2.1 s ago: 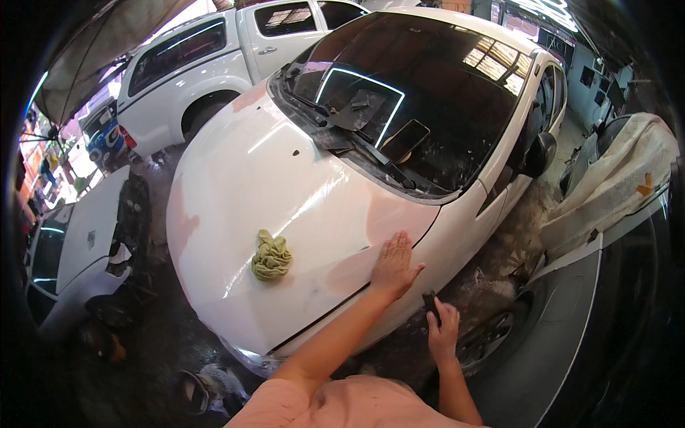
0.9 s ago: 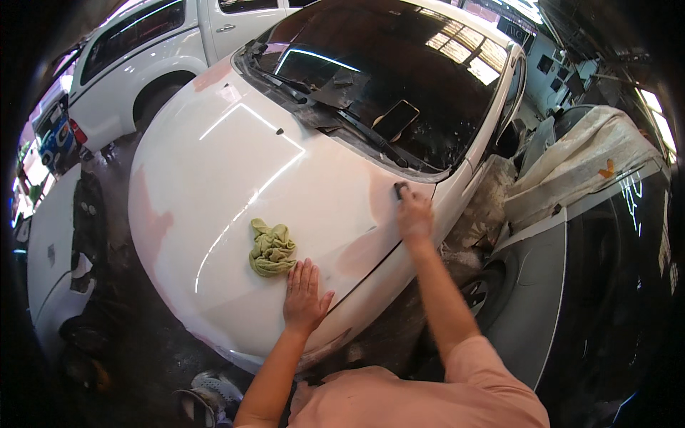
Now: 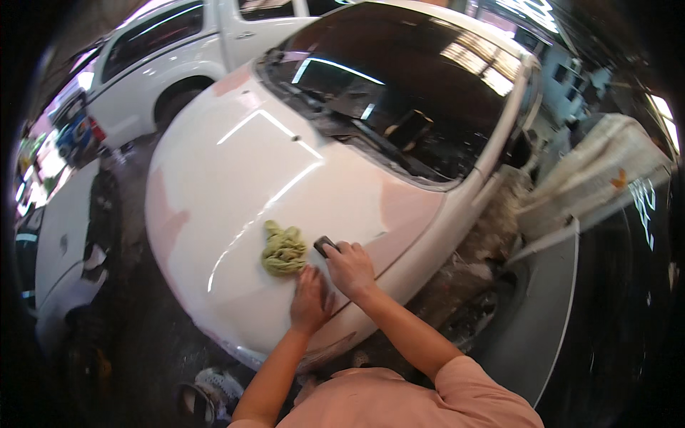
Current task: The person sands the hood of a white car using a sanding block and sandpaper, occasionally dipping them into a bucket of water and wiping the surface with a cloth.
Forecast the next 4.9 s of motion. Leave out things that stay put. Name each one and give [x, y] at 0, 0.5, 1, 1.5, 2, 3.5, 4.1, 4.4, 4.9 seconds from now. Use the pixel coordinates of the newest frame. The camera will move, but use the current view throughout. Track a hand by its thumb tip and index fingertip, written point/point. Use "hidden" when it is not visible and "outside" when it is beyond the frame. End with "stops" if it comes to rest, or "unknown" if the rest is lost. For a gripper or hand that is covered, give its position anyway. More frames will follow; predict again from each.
narrow black sanding block: [325, 247] [285, 356] [263, 382] hidden hidden [205, 386] hidden hidden hidden
flat dark sandpaper pad: hidden [233, 411] [233, 411] hidden hidden [198, 412] [266, 377] [322, 342] [364, 220]
left hand: [333, 294]/[318, 272] [294, 374]/[283, 358] [255, 408]/[257, 404] [238, 406]/[238, 407] [236, 413]/[237, 413] [193, 415]/[193, 410] [247, 374]/[250, 369] [287, 335]/[289, 332] [244, 271]/[223, 254]
right hand: [333, 260]/[327, 247] [293, 367]/[283, 354] [260, 392]/[262, 382] [236, 381]/[239, 378] [264, 399]/[269, 401] [222, 417]/[206, 400] [266, 380]/[274, 374] [325, 348]/[321, 333] [344, 238]/[353, 214]

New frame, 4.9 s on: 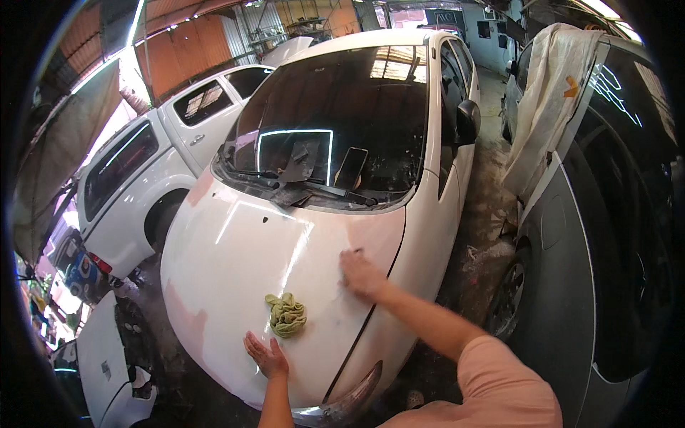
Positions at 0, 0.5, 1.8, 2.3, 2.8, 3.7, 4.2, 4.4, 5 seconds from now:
flat dark sandpaper pad: [354, 258] [398, 218] [371, 272] [339, 329] [338, 305] [331, 277] [345, 240] [334, 210] [345, 213]
right hand: [342, 280]/[342, 257] [371, 231]/[387, 212] [352, 291]/[364, 266] [328, 354]/[328, 325] [327, 328]/[328, 300] [320, 299]/[317, 275] [329, 259]/[332, 236] [323, 223]/[327, 206] [334, 226]/[339, 211]

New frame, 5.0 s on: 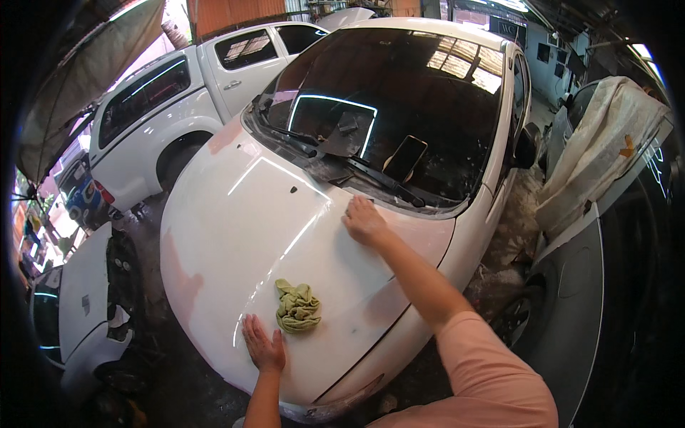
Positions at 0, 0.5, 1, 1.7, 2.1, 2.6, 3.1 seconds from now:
green cloth: [296, 307] [296, 307] [296, 307] [296, 307] [296, 307] [292, 309] outside
flat dark sandpaper pad: [360, 207] [363, 209] [380, 256] [439, 234] [393, 275] [301, 385] outside
left hand: [278, 333]/[254, 317] [279, 331]/[255, 314] [259, 335]/[236, 320] [272, 330]/[251, 315] [265, 332]/[242, 317] [291, 306]/[264, 289] outside/[247, 419]
right hand: [347, 220]/[356, 204] [348, 223]/[359, 203] [366, 272]/[374, 247] [411, 245]/[431, 227] [379, 292]/[390, 266] [295, 408]/[290, 384] outside/[309, 424]

